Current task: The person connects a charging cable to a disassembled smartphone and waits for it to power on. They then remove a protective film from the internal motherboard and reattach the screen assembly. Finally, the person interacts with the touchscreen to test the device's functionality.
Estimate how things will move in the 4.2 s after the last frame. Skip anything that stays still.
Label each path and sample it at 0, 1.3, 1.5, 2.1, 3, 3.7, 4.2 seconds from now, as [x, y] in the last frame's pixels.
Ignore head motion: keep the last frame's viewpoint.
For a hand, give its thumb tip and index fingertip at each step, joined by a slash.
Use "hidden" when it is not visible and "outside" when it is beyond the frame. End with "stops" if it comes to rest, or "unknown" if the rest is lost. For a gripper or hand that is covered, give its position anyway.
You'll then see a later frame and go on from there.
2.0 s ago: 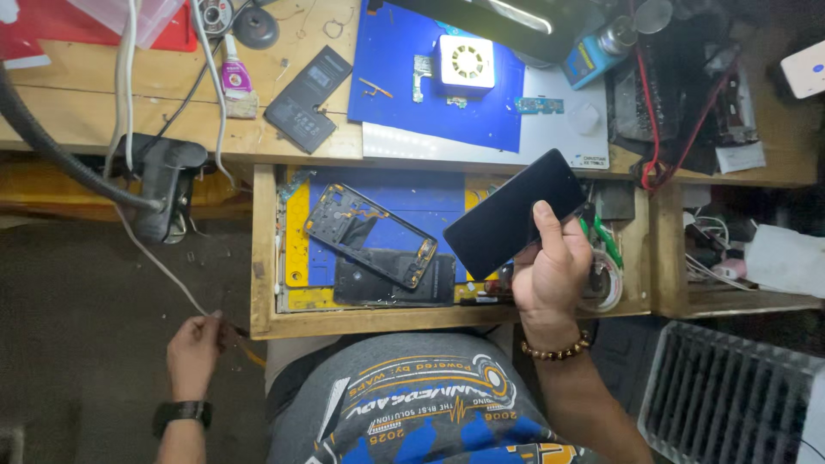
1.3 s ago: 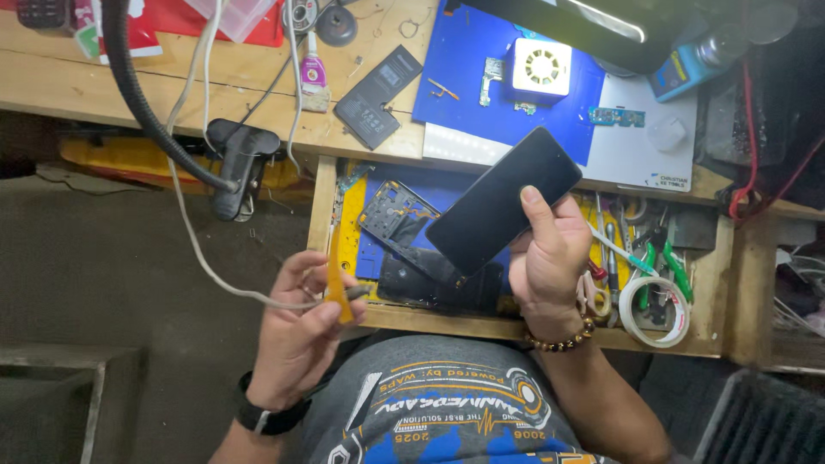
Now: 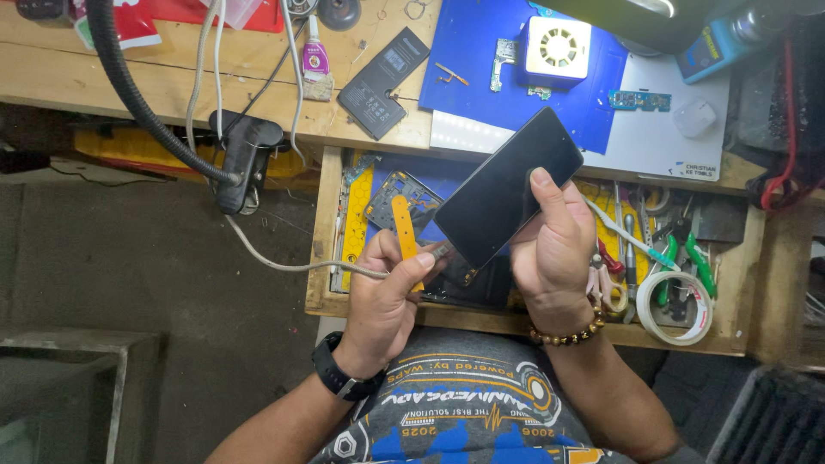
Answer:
black smartphone with open back: [508, 188] [512, 186] [518, 183] [519, 180] [487, 182] [494, 186] [496, 188]
white charging cable with yellow tie: [348, 267] [348, 270] [351, 273] [361, 272] [411, 286] stops
left hand: [425, 256]/[403, 263] [427, 258]/[404, 264] [425, 258]/[403, 261] [432, 286]/[428, 243] [409, 143]/[444, 132] [456, 147]/[516, 170] [459, 151]/[518, 167]
right hand: [540, 175]/[531, 154] [543, 176]/[539, 154] [547, 180]/[552, 152] [545, 177]/[548, 151] [511, 157]/[502, 132] [513, 176]/[511, 145] [517, 178]/[513, 153]

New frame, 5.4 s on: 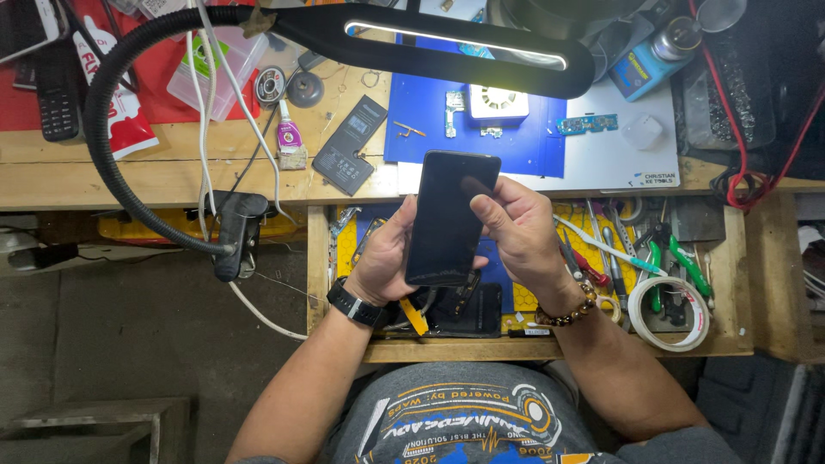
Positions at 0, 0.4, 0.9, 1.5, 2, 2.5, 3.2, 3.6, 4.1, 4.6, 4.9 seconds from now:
black smartphone with open back: [450, 219] [445, 219] [447, 220] [419, 193] [432, 168] [422, 177] [410, 171] [409, 167] [422, 171] [424, 174] [428, 178]
white charging cable with yellow tie: [410, 318] [410, 318] [410, 318] [410, 318] [443, 279] [446, 275] [444, 266] [435, 281] [434, 289] [430, 289] [420, 304]
left hand: [408, 192]/[465, 191] [404, 190]/[461, 188] [407, 193]/[462, 193] [372, 173]/[447, 162] [379, 152]/[451, 126] [365, 164]/[441, 135] [347, 162]/[430, 125] [352, 158]/[430, 130] [365, 160]/[445, 138] [364, 157]/[449, 141] [372, 160]/[450, 139]
right hand: [481, 200]/[459, 182] [484, 195]/[457, 181] [492, 199]/[464, 186] [509, 223]/[516, 224] [456, 266]/[467, 255] [445, 256]/[458, 258] [444, 274]/[459, 261] [441, 271]/[450, 263] [442, 267]/[450, 262] [454, 265]/[468, 252] [513, 192]/[509, 179]

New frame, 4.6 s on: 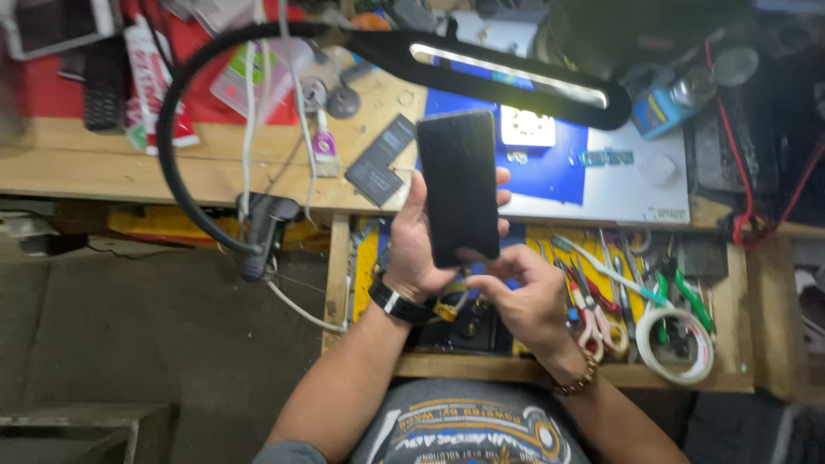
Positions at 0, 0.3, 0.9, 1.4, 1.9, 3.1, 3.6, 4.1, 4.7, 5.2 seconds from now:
left hand: [408, 167]/[485, 161] [413, 171]/[484, 159] [417, 174]/[487, 162] [419, 173]/[490, 164] [417, 172]/[488, 162] [418, 174]/[486, 163] stops
right hand: [474, 277]/[487, 267] [537, 212]/[533, 200] [513, 227]/[513, 216] stops

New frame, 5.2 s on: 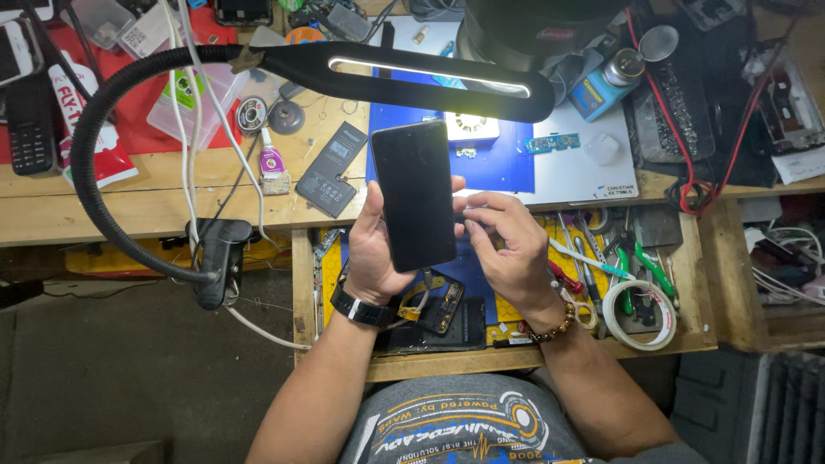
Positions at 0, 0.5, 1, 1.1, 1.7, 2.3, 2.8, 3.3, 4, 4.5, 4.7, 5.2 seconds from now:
black smartphone with open back: [415, 196] [415, 196] [417, 197] [417, 198] [415, 199] [419, 200] [429, 203] stops
left hand: [366, 179]/[437, 164] [367, 181]/[437, 164] [369, 182]/[438, 165] [369, 182]/[438, 165] [367, 183]/[436, 166] [372, 184]/[440, 168] [382, 185]/[454, 177] [387, 185]/[456, 178] stops

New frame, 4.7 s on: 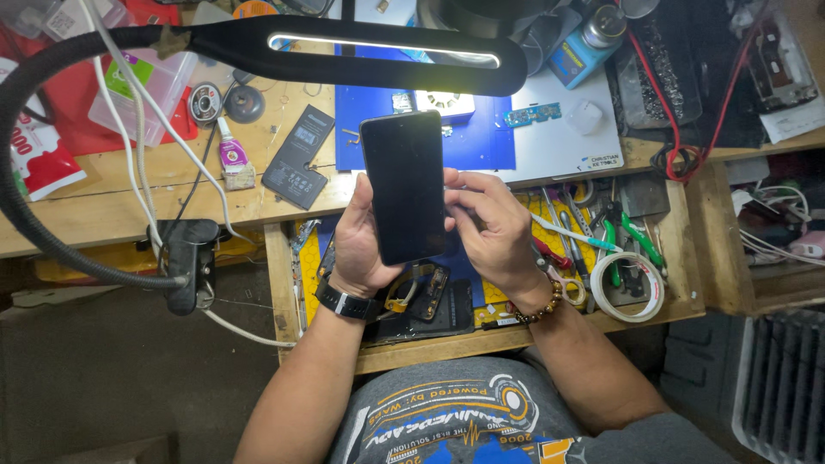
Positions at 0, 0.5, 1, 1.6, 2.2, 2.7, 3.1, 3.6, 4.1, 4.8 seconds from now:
black smartphone with open back: [405, 187] [403, 187] [411, 191] [424, 203] [371, 246] [365, 243] [366, 243] [372, 242] stops
left hand: [358, 170]/[428, 155] [356, 171]/[429, 158] [362, 170]/[437, 163] [378, 184]/[418, 167] [368, 247]/[378, 190] [328, 233]/[392, 212] [331, 238]/[392, 217] [339, 235]/[398, 219] [346, 236]/[403, 221] [344, 229]/[403, 209]
right hand: [452, 202]/[445, 192] [449, 203]/[444, 192] [471, 185]/[452, 174] [449, 193]/[441, 172] [406, 249]/[390, 235] [402, 218]/[402, 208] [393, 216]/[390, 206] [394, 215]/[396, 196] [392, 211]/[394, 205] [400, 209]/[402, 192]

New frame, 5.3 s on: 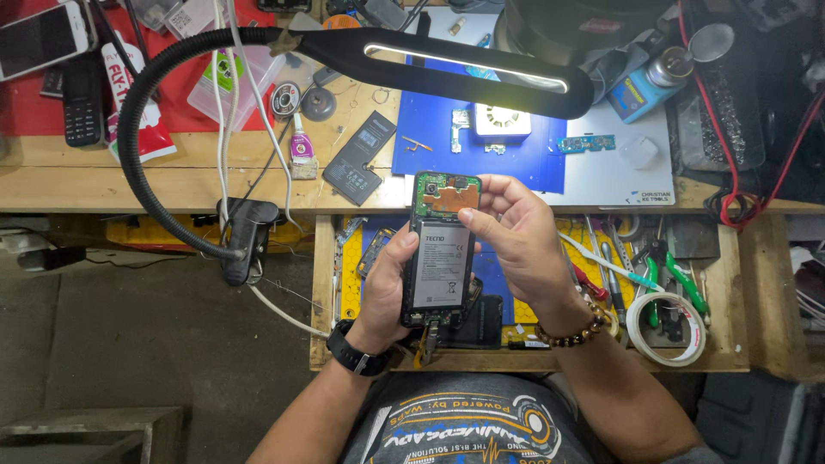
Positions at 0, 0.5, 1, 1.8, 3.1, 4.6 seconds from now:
left hand: [409, 231]/[453, 214] [436, 238]/[452, 221] [446, 224]/[451, 207] stops

